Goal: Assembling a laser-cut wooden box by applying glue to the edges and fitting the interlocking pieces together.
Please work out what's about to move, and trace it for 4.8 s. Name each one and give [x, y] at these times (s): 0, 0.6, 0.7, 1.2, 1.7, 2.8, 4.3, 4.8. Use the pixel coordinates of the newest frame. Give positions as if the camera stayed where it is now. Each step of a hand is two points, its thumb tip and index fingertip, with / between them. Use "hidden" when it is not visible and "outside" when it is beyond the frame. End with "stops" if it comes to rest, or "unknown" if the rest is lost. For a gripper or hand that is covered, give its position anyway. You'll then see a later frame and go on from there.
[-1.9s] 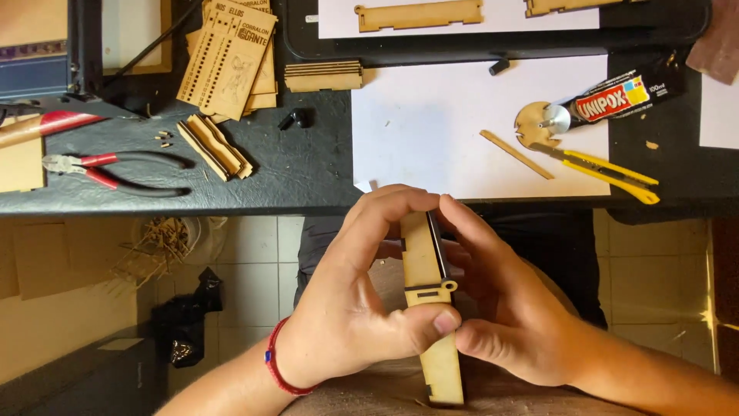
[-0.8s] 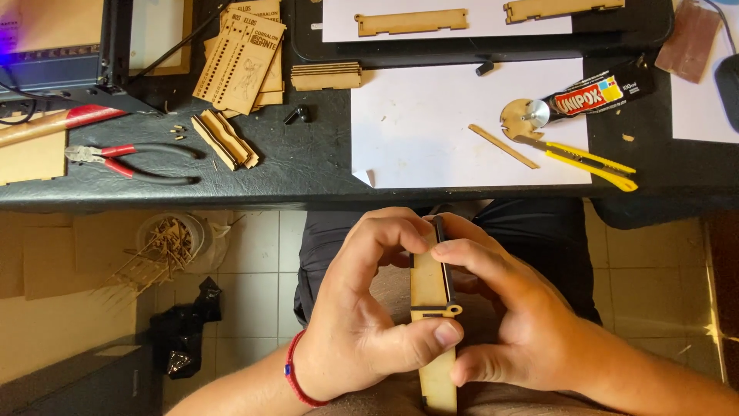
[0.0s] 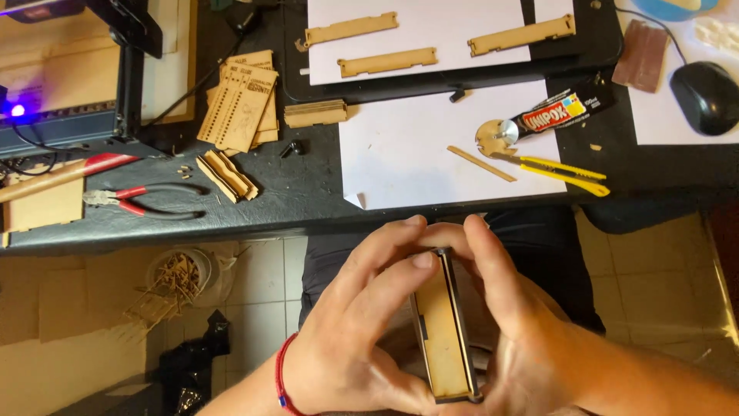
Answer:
engraved wooden box: [445, 326] [453, 342] [452, 335] [427, 266] [405, 259] [461, 309] [385, 171] [384, 172]
left hand: [446, 412]/[425, 262] outside/[432, 257] [476, 398]/[438, 246] [457, 349]/[405, 190] [410, 330]/[314, 173] [421, 370]/[394, 251] [373, 213]/[343, 136] [372, 212]/[342, 136]
right hand: outside/[471, 219] outside/[491, 297] outside/[480, 296] [459, 389]/[444, 200] [420, 364]/[442, 203] [516, 413]/[569, 270] [688, 107]/[693, 76] [696, 103]/[709, 72]

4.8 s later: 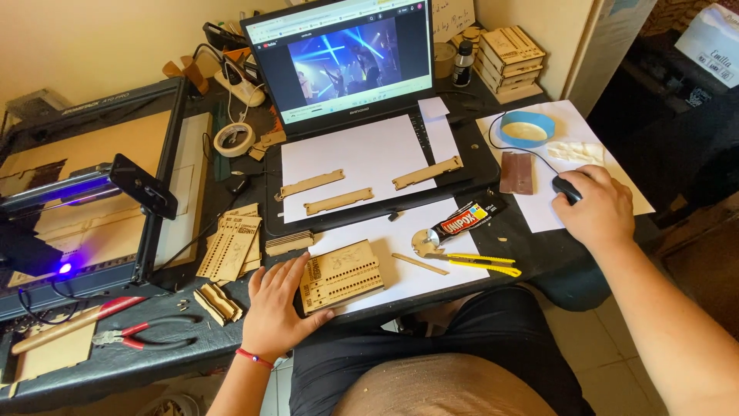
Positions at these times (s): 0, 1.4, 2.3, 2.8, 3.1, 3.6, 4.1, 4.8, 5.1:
right hand: [562, 196]/[563, 175] [558, 189]/[570, 162] [558, 194]/[555, 174] [559, 192]/[558, 170] [557, 190]/[559, 170] [556, 190]/[559, 171] [556, 193]/[557, 168] [552, 195]/[552, 175] [552, 195]/[551, 175]

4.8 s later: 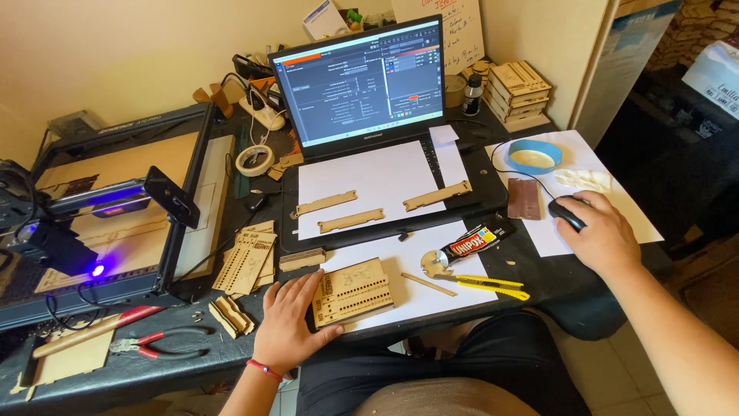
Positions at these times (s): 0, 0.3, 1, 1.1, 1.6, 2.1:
left hand: [344, 328]/[321, 271] [343, 328]/[321, 271] [327, 317]/[320, 266] [341, 307]/[335, 258] [440, 196]/[429, 177] [460, 187]/[455, 172]
right hand: [559, 221]/[559, 202] [559, 221]/[558, 202] [559, 219]/[565, 190] [558, 219]/[565, 188] [556, 216]/[564, 192] [556, 215]/[562, 194]

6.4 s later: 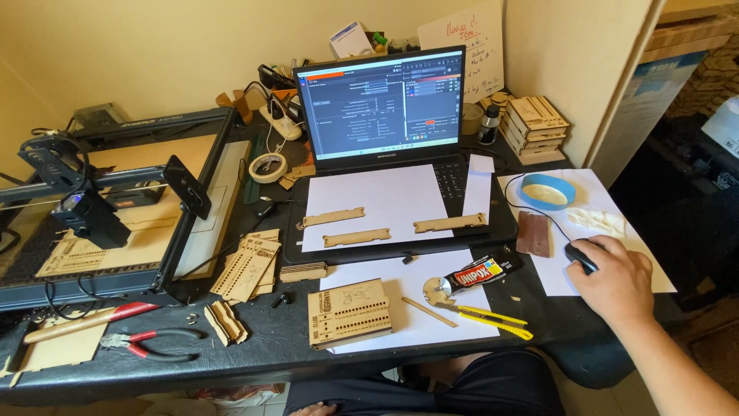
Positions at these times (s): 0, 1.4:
left hand: outside/[358, 414] outside
right hand: [576, 263]/[575, 244] [447, 214]/[464, 195]

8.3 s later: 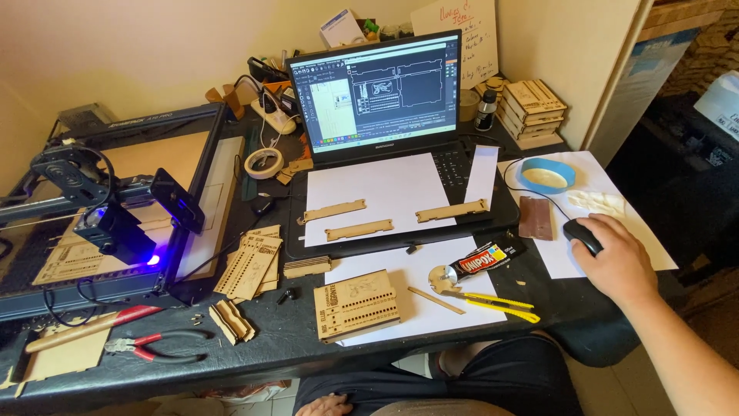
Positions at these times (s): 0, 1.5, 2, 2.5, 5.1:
engraved wooden box: [357, 306] [357, 306] [357, 306] [357, 306] [364, 319]
black wired computer mouse: [584, 237] [586, 237] [582, 238] [584, 238] [529, 225]
left hand: [342, 415]/[355, 408] outside/[353, 410] outside/[352, 410] outside/[350, 412] [369, 337]/[372, 271]

